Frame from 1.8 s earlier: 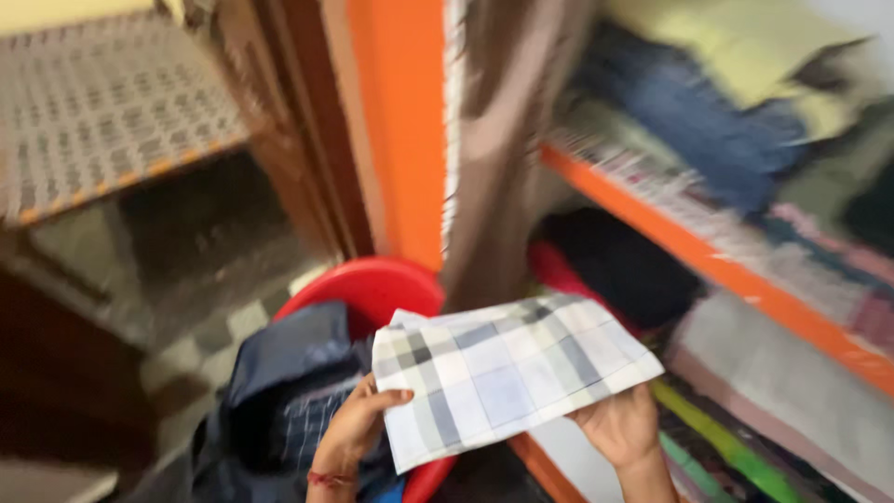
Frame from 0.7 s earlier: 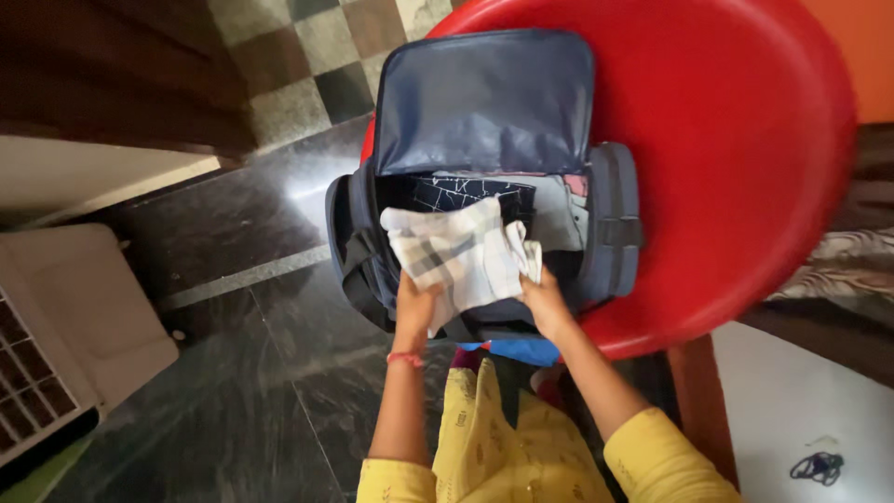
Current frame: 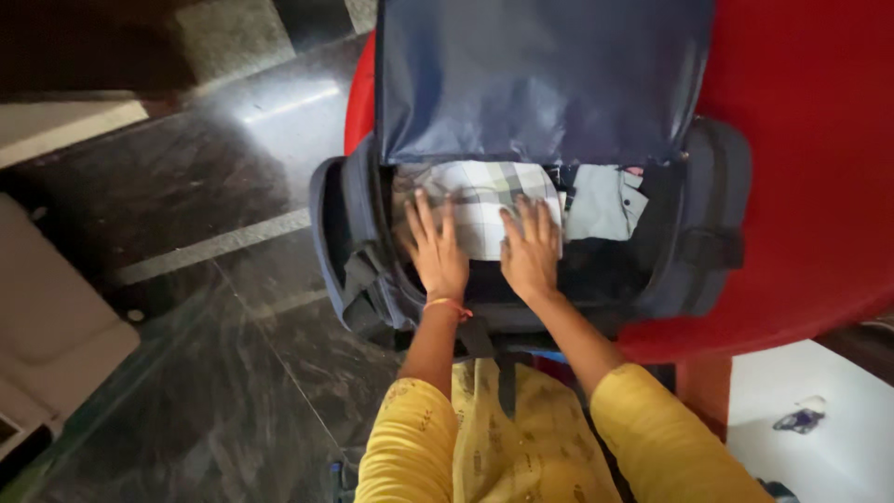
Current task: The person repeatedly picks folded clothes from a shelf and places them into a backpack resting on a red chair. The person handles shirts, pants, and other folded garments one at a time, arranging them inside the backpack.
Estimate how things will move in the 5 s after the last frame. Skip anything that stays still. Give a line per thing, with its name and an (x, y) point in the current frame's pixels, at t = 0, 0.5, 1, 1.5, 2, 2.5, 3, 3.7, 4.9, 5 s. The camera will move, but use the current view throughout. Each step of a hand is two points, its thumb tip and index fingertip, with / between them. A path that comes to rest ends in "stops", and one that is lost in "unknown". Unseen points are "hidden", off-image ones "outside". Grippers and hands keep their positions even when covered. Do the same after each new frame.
folded white plaid shirt: (482, 207) (467, 204) (385, 300) stops
left hand: (444, 244)/(446, 193) (458, 230)/(432, 205) (593, 331)/(589, 289) unknown
right hand: (507, 245)/(504, 211) (497, 247)/(497, 227) (618, 326)/(612, 291) unknown

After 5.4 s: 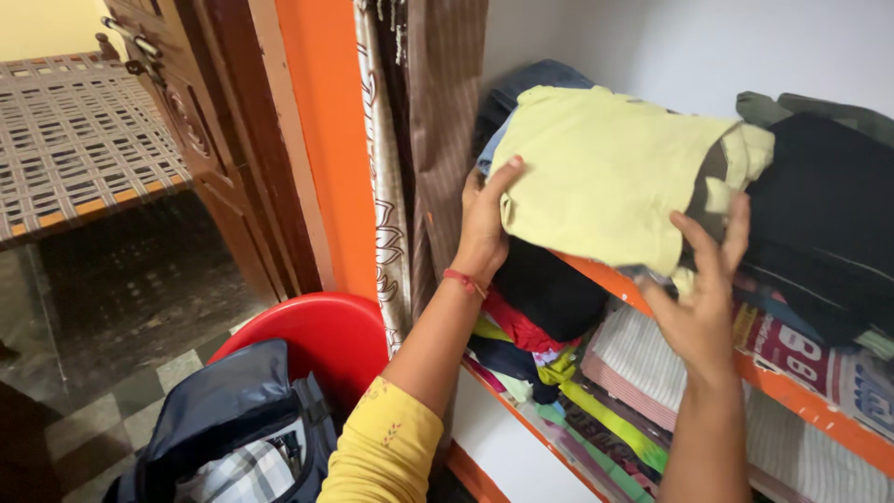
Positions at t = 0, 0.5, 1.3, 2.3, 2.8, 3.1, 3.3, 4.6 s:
folded yellow shirt with jeans: (615, 182) (529, 346) (299, 502) (276, 431) (285, 427) (231, 469) stops
left hand: (511, 162)/(512, 153) (446, 368)/(449, 307) outside (309, 460)/(287, 444) (325, 471)/(313, 438) (329, 481)/(313, 459) (342, 489)/(331, 466) (555, 254)/(530, 214)
right hand: (635, 279)/(670, 221) (660, 425)/(682, 360) (363, 494)/(374, 462) (328, 445)/(332, 419) (337, 453)/(322, 432) (333, 463)/(330, 451) (344, 475)/(340, 463) (561, 257)/(579, 216)

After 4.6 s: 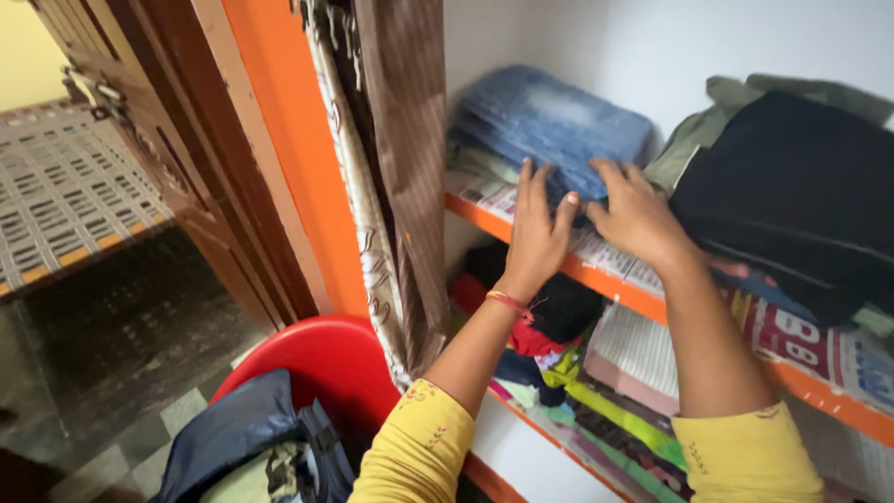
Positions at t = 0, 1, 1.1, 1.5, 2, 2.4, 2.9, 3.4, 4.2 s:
folded faded light blue jeans: (552, 123) (543, 114) (544, 114) (574, 113) (641, 151) (468, 394) outside outside (341, 432)
left hand: (576, 197)/(545, 161) (602, 207)/(555, 157) (600, 207)/(556, 157) (601, 206)/(534, 158) (521, 237)/(517, 210) (336, 393)/(408, 372) outside outside (360, 456)/(339, 441)
right hand: (581, 202)/(595, 157) (627, 108)/(617, 119) (626, 107)/(612, 125) (617, 114)/(613, 106) (741, 142)/(705, 123) (549, 385)/(536, 364) outside (357, 494)/(355, 485) (368, 455)/(370, 427)

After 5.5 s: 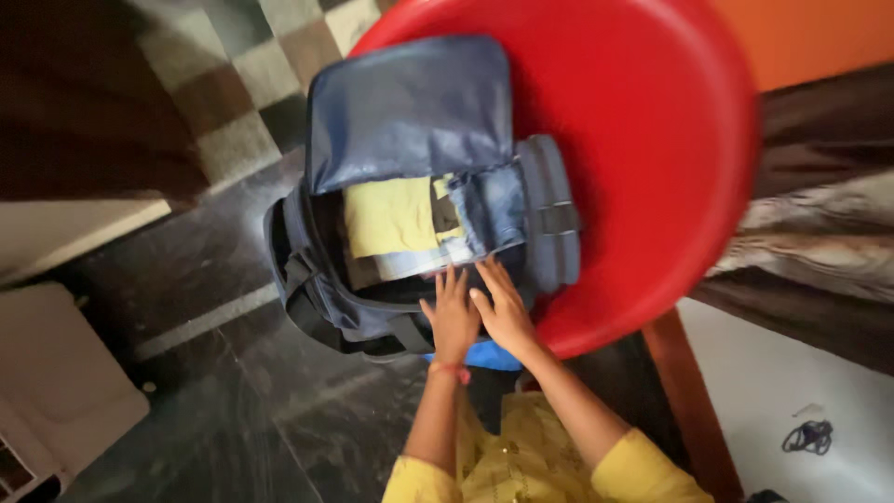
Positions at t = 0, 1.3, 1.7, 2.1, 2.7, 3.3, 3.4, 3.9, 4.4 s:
left hand: (474, 298)/(464, 271) outside outside outside outside outside outside outside outside
right hand: (474, 292)/(481, 263) outside outside outside outside outside outside outside outside

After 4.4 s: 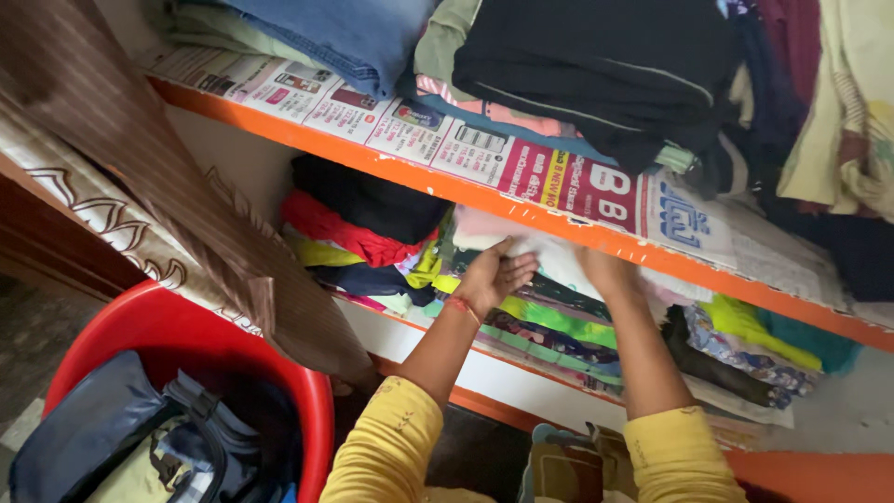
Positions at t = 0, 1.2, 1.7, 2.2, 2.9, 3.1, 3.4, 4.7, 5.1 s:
folded cream cloth with green print: (548, 258) (410, 294) (373, 292) (247, 357) outside outside (29, 498) (146, 447) outside
left hand: (505, 243)/(521, 248) (370, 301)/(389, 281) (345, 312)/(370, 286) (267, 374)/(290, 334) outside outside outside/(144, 494) (227, 457)/(205, 428) (230, 464)/(212, 448)
right hand: (575, 235)/(580, 229) (545, 268)/(545, 232) (489, 275)/(510, 233) (387, 392)/(381, 340) (239, 488)/(194, 492) (205, 471)/(160, 483) (208, 432)/(168, 436) (265, 426)/(261, 378) (245, 434)/(237, 409)

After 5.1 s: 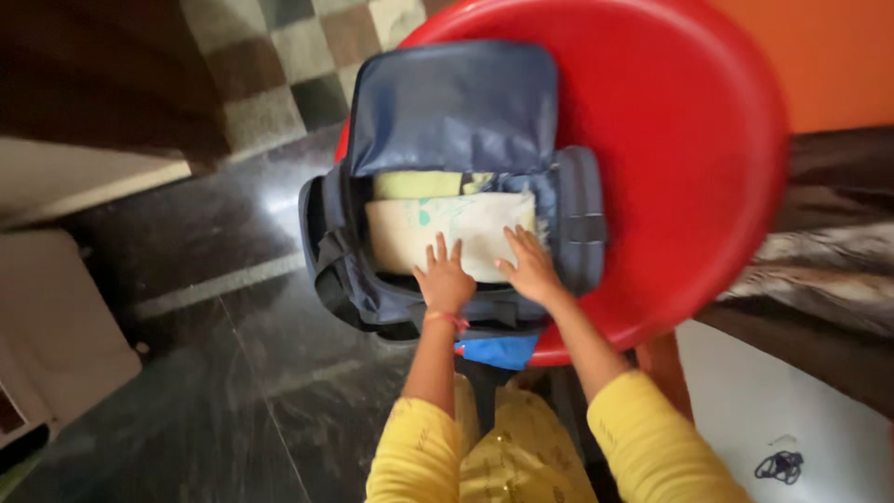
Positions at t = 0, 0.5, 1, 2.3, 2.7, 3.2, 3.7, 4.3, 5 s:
folded darker blue jeans: outside outside outside hidden outside outside outside (470, 417) (425, 273)
left hand: (464, 277)/(457, 240) (674, 406)/(709, 347) outside unknown
right hand: (496, 263)/(506, 227) (733, 393)/(756, 349) unknown

